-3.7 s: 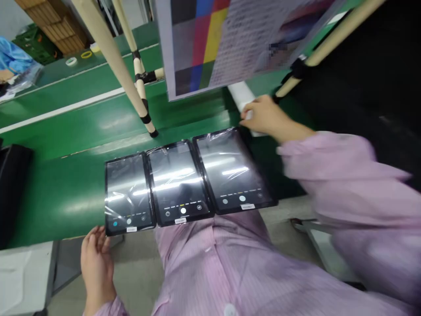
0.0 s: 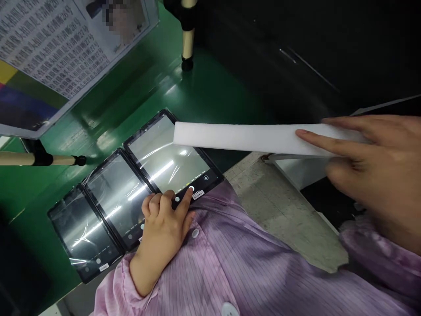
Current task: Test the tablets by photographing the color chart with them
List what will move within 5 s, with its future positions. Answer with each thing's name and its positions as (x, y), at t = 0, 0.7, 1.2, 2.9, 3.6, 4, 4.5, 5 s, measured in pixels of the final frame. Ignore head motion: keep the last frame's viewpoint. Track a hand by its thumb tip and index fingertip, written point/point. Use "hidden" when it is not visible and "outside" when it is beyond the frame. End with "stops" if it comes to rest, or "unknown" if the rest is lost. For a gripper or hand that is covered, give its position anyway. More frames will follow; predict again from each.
black tablet in plastic film: (82, 233) (82, 233) (82, 233) (58, 263) (14, 200) (51, 167) (47, 163) (68, 228)
white foam strip: (266, 139) (229, 121) (209, 111) (234, 135) stops
left hand: (190, 209)/(190, 190) (165, 234)/(168, 216) (159, 237)/(156, 219) outside/(34, 286) outside (133, 230)/outside (148, 223)/outside (16, 313)/(7, 269)

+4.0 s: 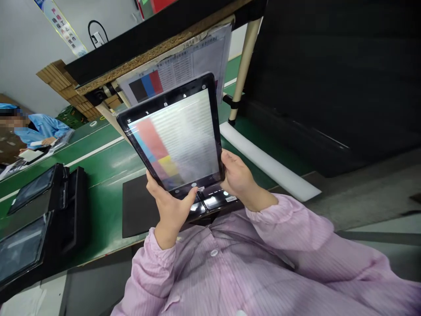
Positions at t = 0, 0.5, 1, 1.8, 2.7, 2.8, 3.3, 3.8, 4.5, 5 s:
black tablet in plastic film: (176, 140) (178, 138) (175, 163) (127, 213) (134, 208) stops
black tablet in plastic film: (196, 207) (196, 207) (196, 207) (196, 207) (170, 200) (166, 203) (152, 188) (188, 135) (183, 140) (181, 157)
left hand: (193, 185)/(146, 171) (203, 184)/(153, 170) (148, 185)/(143, 173) (107, 221)/(109, 214) (155, 232)/(172, 224) (156, 236)/(170, 219) (166, 196)/(162, 176) (194, 185)/(154, 169) (197, 183)/(154, 175) (149, 187)/(151, 173)
right hand: (221, 148)/(206, 153) (230, 148)/(212, 151) (223, 157)/(204, 139) (175, 164)/(173, 161) unknown

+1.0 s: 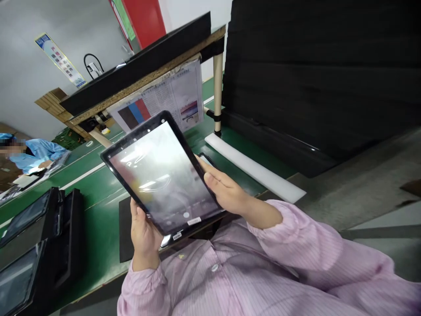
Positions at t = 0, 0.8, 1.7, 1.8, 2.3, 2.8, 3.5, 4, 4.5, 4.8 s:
black tablet in plastic film: (164, 178) (122, 233) (130, 227) stops
black tablet in plastic film: (176, 236) (176, 236) (159, 218) (155, 222) (145, 204) (172, 152) (166, 159) (163, 175) (168, 190) (157, 203)
left hand: (139, 203)/(135, 190) (101, 244)/(104, 236) (152, 251)/(169, 240) (153, 255)/(167, 235) (159, 211)/(154, 191) (184, 198)/(145, 185) (187, 196)/(146, 192) (140, 205)/(143, 189) (146, 210)/(149, 197) (140, 217)/(142, 209)
right hand: (202, 171)/(186, 155) (166, 178)/(165, 176) unknown

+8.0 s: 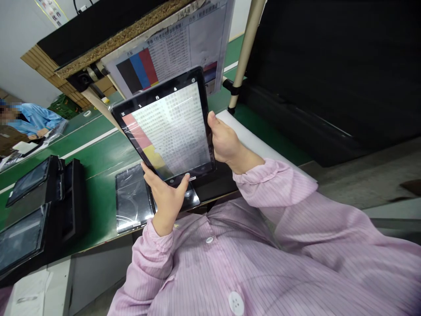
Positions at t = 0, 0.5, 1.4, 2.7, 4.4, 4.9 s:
black tablet in plastic film: (168, 130) (171, 126) (168, 128) (188, 115) (178, 195) (188, 193)
left hand: (186, 174)/(141, 162) (184, 165)/(146, 154) (184, 165)/(144, 156) (192, 161)/(154, 147) unknown
right hand: (208, 104)/(186, 117) (205, 106)/(186, 116) (199, 108)/(181, 115) (216, 93)/(195, 107) (165, 222)/(160, 163) (170, 206)/(168, 155)

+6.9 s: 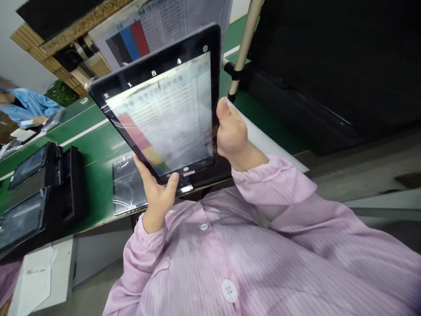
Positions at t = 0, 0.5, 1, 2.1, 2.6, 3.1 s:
black tablet in plastic film: (166, 110) (160, 113) (160, 113) (163, 113) (163, 112) (166, 122)
left hand: (174, 173)/(133, 153) (186, 174)/(134, 157) (187, 173)/(133, 155) (187, 169)/(140, 149) (187, 168)/(138, 150) (181, 169)/(140, 152)
right hand: (223, 92)/(210, 121) (220, 91)/(205, 118) (222, 92)/(195, 113) (218, 93)/(203, 118) (217, 93)/(199, 116) (212, 99)/(198, 120)

